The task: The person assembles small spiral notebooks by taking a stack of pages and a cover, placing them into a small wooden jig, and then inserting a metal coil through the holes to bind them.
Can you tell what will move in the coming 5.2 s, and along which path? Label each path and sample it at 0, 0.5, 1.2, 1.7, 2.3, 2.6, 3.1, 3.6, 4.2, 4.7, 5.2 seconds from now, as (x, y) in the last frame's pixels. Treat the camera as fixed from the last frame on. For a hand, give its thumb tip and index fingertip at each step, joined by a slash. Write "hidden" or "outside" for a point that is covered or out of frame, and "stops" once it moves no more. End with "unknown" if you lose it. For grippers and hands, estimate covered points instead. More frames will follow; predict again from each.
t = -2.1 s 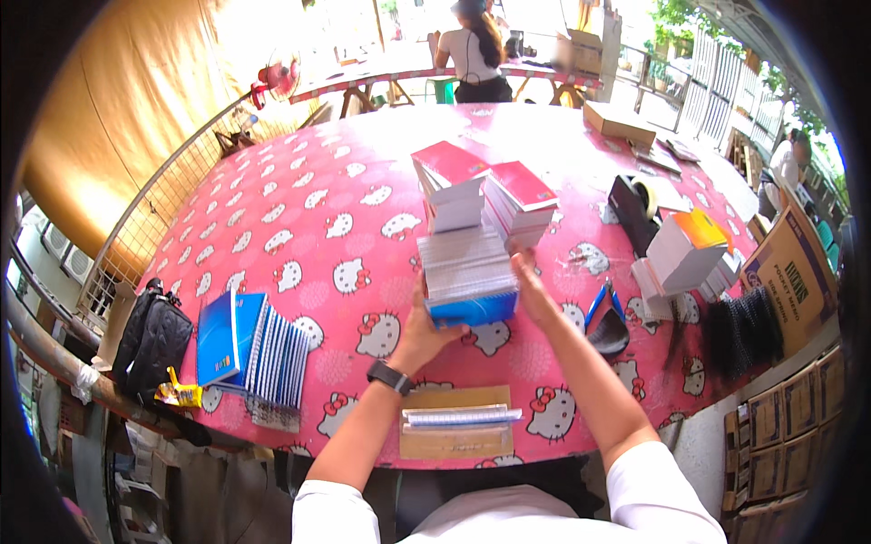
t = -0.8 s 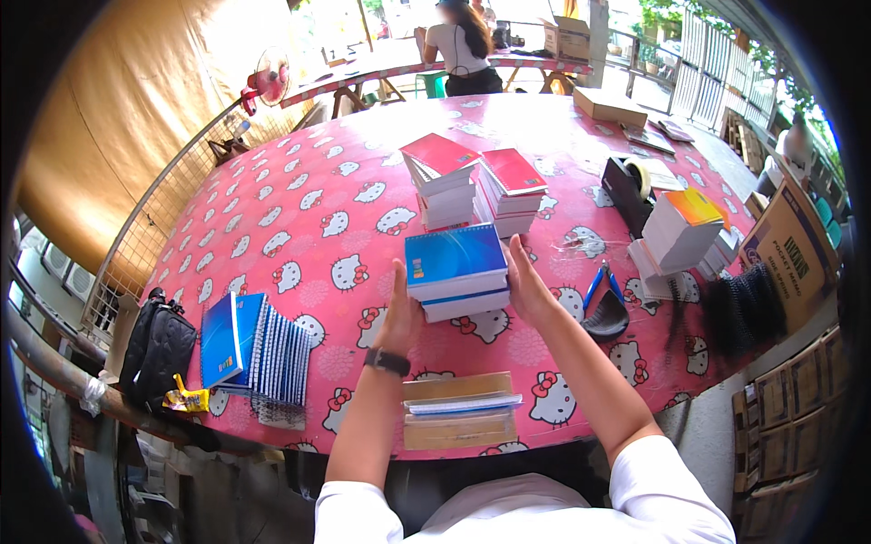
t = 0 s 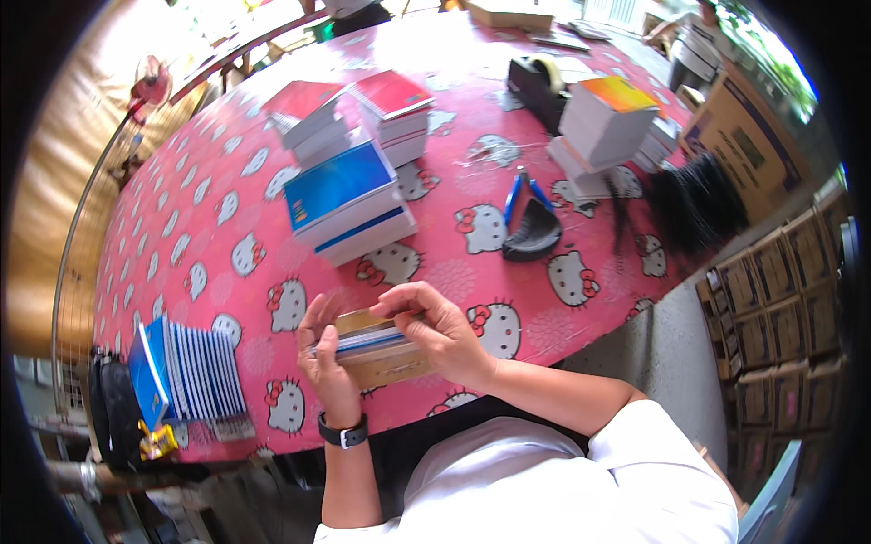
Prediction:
small blue notebook: (370, 340) (381, 333) (385, 324) (385, 333) (386, 332) (392, 333) (391, 331) (396, 346) (395, 342) (398, 340) (396, 334)
black rubber pad: (532, 233) (532, 233) (532, 233) (532, 233) (532, 233) (532, 233) (532, 233) (525, 248) (491, 276) (454, 326) (422, 318)
black metal coil: hidden (593, 214) (469, 306) (471, 306) (468, 315) (478, 320) (493, 326) (510, 339) (496, 344) (448, 341) (398, 337)
left hand: (331, 331)/(324, 300) (333, 323)/(344, 314) (418, 323)/(412, 297) (425, 329)/(426, 316) (424, 330)/(425, 317) (445, 332)/(437, 318) (449, 340)/(438, 320) (455, 351)/(442, 333) (449, 348)/(437, 331) (402, 349)/(389, 330) (368, 348)/(335, 322)
right hand: (407, 318)/(394, 298) (591, 219)/(601, 208) (478, 322)/(458, 307) (460, 314)/(446, 306) (456, 325)/(442, 309) (463, 335)/(438, 296) (525, 443)/(521, 427) (525, 279)/(522, 222) (495, 310)/(478, 273) (464, 324)/(436, 307) (444, 324)/(417, 310)

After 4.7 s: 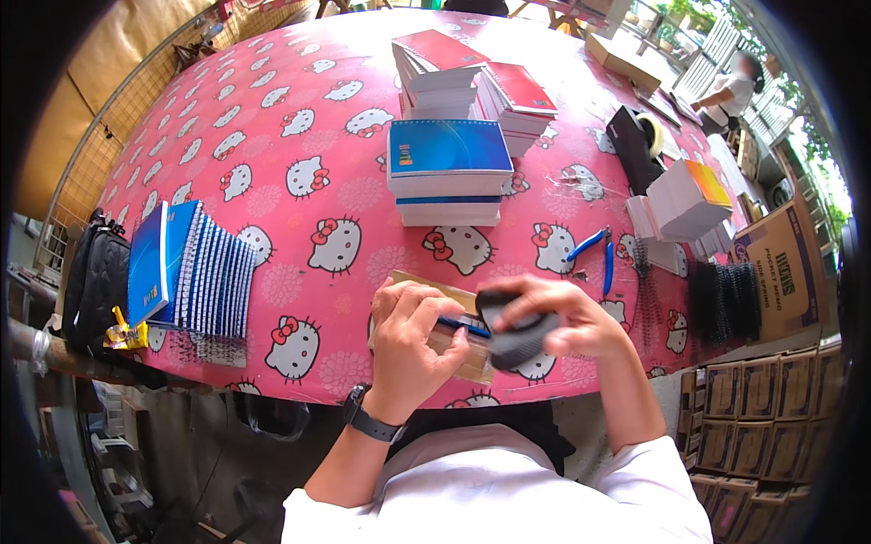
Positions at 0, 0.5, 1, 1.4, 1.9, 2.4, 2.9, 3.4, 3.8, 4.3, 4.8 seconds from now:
small blue notebook: (444, 321) (443, 314) (452, 311) (455, 312) (419, 297) (451, 317) (465, 309) (462, 293) (460, 300) (466, 309) (472, 307)
small wooden jig: (438, 329) (439, 327) (446, 329) (449, 330) (430, 331) (456, 328) (462, 332) (459, 330) (454, 332) (456, 329) (461, 323)
black rubber pad: (516, 328) (490, 309) (454, 266) (473, 263) (446, 326) (497, 313) (501, 292) (496, 310) (508, 291) (479, 275) (497, 253)
black metal coil: (509, 340) (464, 319) (453, 310) (456, 308) (413, 292) (456, 309) (466, 292) (469, 278) (461, 290) (500, 314) (490, 308)
left hand: (453, 331)/(452, 308) (417, 318)/(395, 279) (422, 315)/(394, 277) (402, 302)/(398, 276) (397, 291)/(403, 277) (432, 307)/(421, 291) (435, 294)/(427, 280) (424, 284)/(425, 295) (433, 293)/(434, 284) (416, 305)/(413, 278) (412, 303)/(413, 285)
right hand: (537, 330)/(506, 304) (525, 322)/(487, 299) (463, 309)/(448, 279) (475, 304)/(463, 258) (457, 365)/(427, 312) (486, 365)/(481, 297) (490, 347)/(490, 287) (490, 347)/(494, 276) (503, 340)/(511, 260) (490, 290)/(467, 268) (500, 276)/(498, 245)

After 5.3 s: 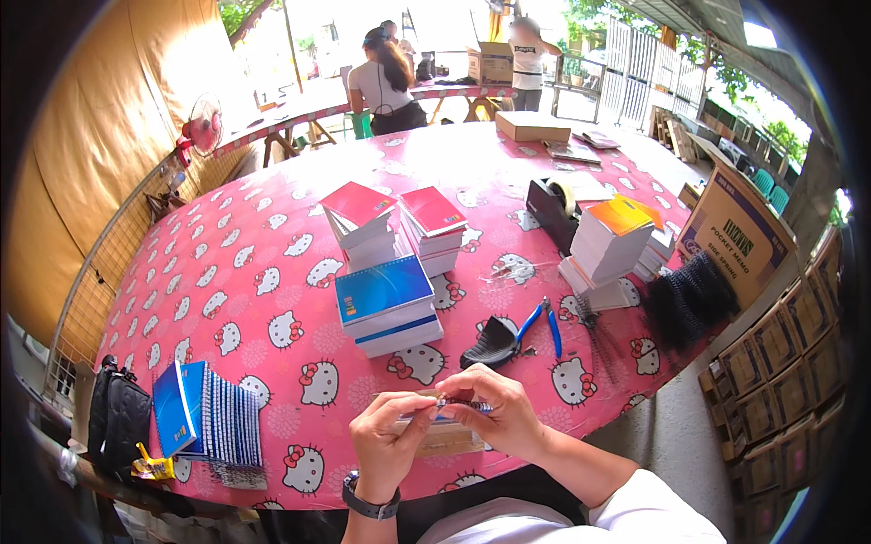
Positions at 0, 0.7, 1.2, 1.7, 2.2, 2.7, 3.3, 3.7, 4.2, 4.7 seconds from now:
small blue notebook: (444, 408) (456, 407) (189, 408) (188, 397) (191, 407) (173, 409) stops
small blue notebook: (382, 288) (382, 288) (382, 288) (382, 288) (382, 288) (382, 288) (382, 288) (387, 284) (450, 406) (433, 413)
black metal coil: (460, 404) (447, 404) (200, 389) hidden hidden hidden hidden hidden hidden hidden
left hand: (433, 408)/(427, 400) (449, 402)/(437, 394) (138, 359)/(150, 346) (159, 426)/(152, 408) (151, 433)/(167, 410) (146, 468)/(136, 450) (358, 300)/(335, 270) (342, 342)/(340, 311) (401, 413)/(399, 404) (398, 420)/(384, 392)
right hand: (441, 416)/(440, 391) (449, 400)/(453, 390) (368, 408)/(364, 351) (196, 341)/(197, 329) (190, 350)/(195, 352) (236, 447)/(220, 411) (444, 295)/(447, 293) (423, 274)/(430, 268) (481, 413)/(491, 397) (477, 410)/(478, 391)

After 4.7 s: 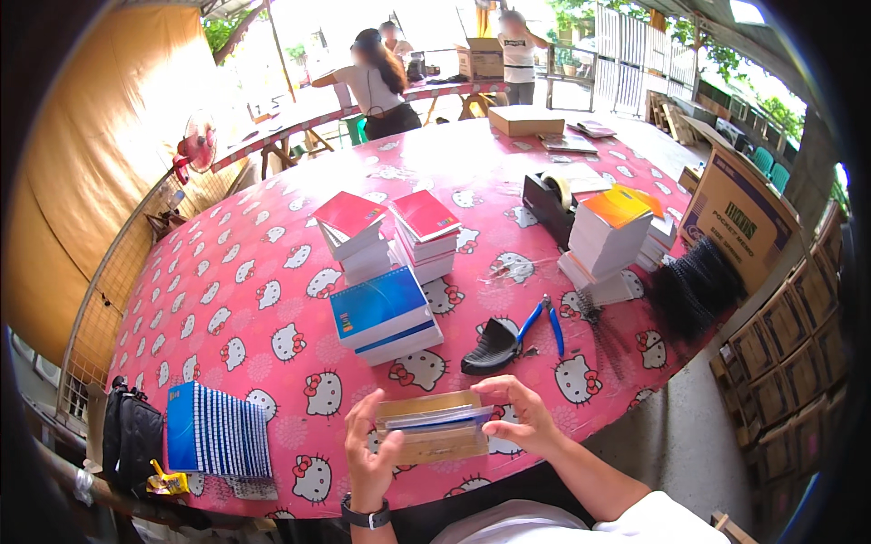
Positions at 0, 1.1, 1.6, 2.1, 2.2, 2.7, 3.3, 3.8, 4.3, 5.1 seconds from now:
small blue notebook: (435, 419) (435, 414) (437, 416) (432, 418) (429, 418) (435, 417) (435, 419) (442, 416) (437, 414) (454, 413)
black rubber pad: (491, 348) (491, 348) (491, 348) (491, 348) (491, 348) (491, 348) (490, 346) (483, 384) (462, 374) (455, 372)
black metal coil: hidden (590, 324) (597, 334) (539, 397) (522, 407) (522, 409) (526, 419) (518, 413) (452, 411) (475, 406)
left hand: (401, 427)/(387, 399) (472, 420)/(468, 395) (481, 419)/(479, 399) (474, 421)/(476, 412) (471, 422)/(474, 413) (485, 422)/(483, 405) (487, 422)/(481, 408) (442, 428)/(432, 398) (422, 423)/(392, 394) (411, 419)/(400, 398)
right hand: (480, 414)/(480, 395) (583, 322)/(588, 315) (583, 329)/(575, 311) (518, 408)/(514, 396) (512, 412)/(507, 402) (509, 417)/(495, 386) (496, 374)/(488, 334) (507, 414)/(485, 390) (479, 408)/(466, 384) (464, 387)/(453, 377)

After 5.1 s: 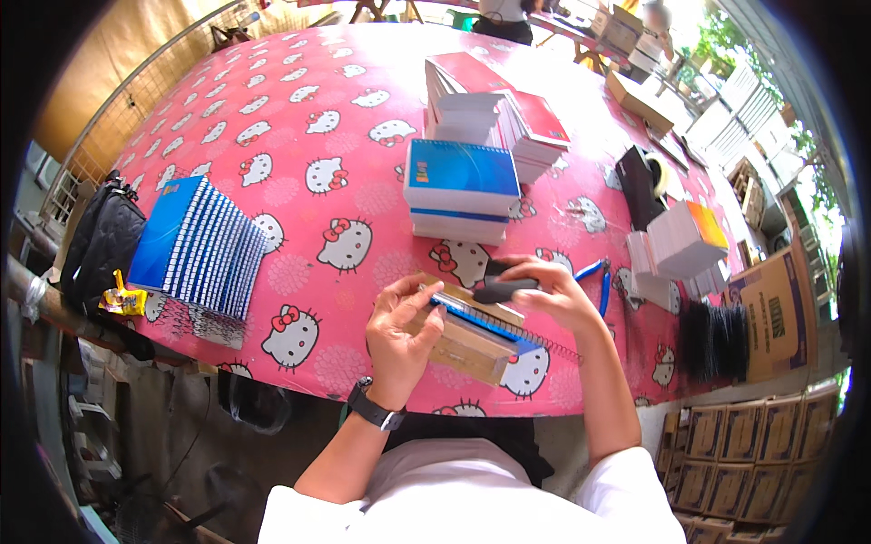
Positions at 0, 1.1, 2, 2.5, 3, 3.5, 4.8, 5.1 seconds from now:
small blue notebook: (479, 325) (485, 328) (154, 205) (160, 222) stops
black rubber pad: (505, 283) (551, 275) stops
black metal coil: (510, 328) (522, 328) (183, 209) hidden hidden hidden hidden hidden
left hand: (436, 312)/(436, 283) (494, 327)/(499, 309) (123, 238)/(112, 230) (148, 238)/(116, 220) (458, 204)/(469, 172) (459, 195)/(465, 170) (458, 181)/(462, 166) (466, 192)/(466, 169)
right hand: (514, 302)/(497, 287) (496, 333)/(511, 308) (568, 305)/(582, 274) (552, 311)/(560, 290) (542, 338)/(551, 321) (530, 340)/(537, 324) (507, 235)/(515, 201) (498, 219)/(505, 184)

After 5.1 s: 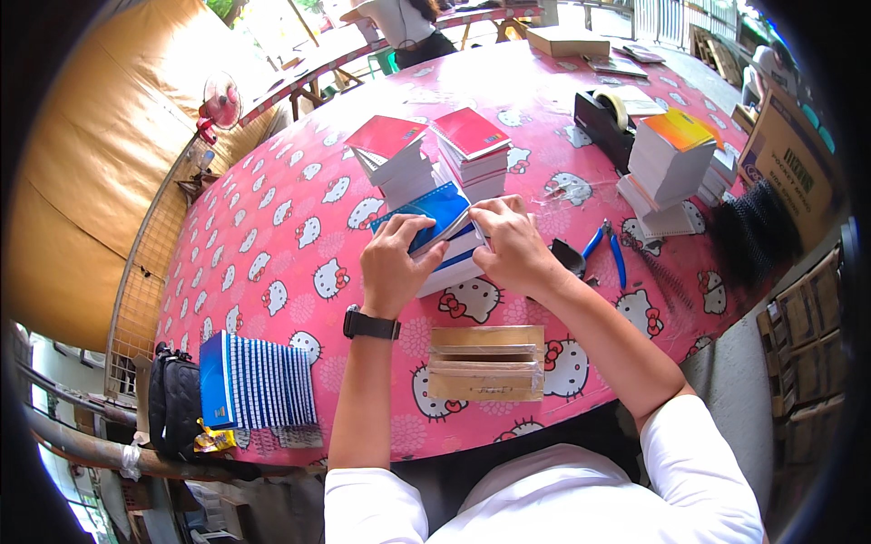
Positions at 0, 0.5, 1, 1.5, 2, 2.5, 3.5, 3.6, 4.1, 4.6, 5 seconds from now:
small blue notebook: (429, 216) (429, 221) (488, 292) (492, 355) (501, 355) (493, 359) (497, 356) (498, 357) (495, 368) stops
black rubber pad: (568, 258) (568, 258) (568, 258) (568, 258) (568, 258) (568, 258) (568, 258) (568, 258) (561, 274) (576, 313) (592, 352)
black metal coil: hidden hidden hidden hidden (656, 252) (654, 261) (586, 352) (591, 357) (597, 384) (592, 388) (600, 392)
left hand: (440, 241)/(430, 221) (429, 224)/(421, 216) (475, 332)/(476, 309) (453, 353)/(448, 332) (454, 349)/(451, 326) (553, 373)/(520, 316) (560, 357)/(546, 319) (561, 371)/(551, 330) (560, 383)/(559, 376) (561, 384)/(558, 374) (549, 393)/(534, 354)
right hand: (480, 249)/(472, 213) (459, 220)/(458, 197) (516, 303)/(502, 281) (536, 349)/(534, 313) (644, 250)/(650, 242) (652, 257)/(643, 227) (579, 366)/(563, 337) (577, 374)/(561, 327) (557, 300)/(564, 242) (607, 337)/(568, 301) (614, 371)/(573, 349)

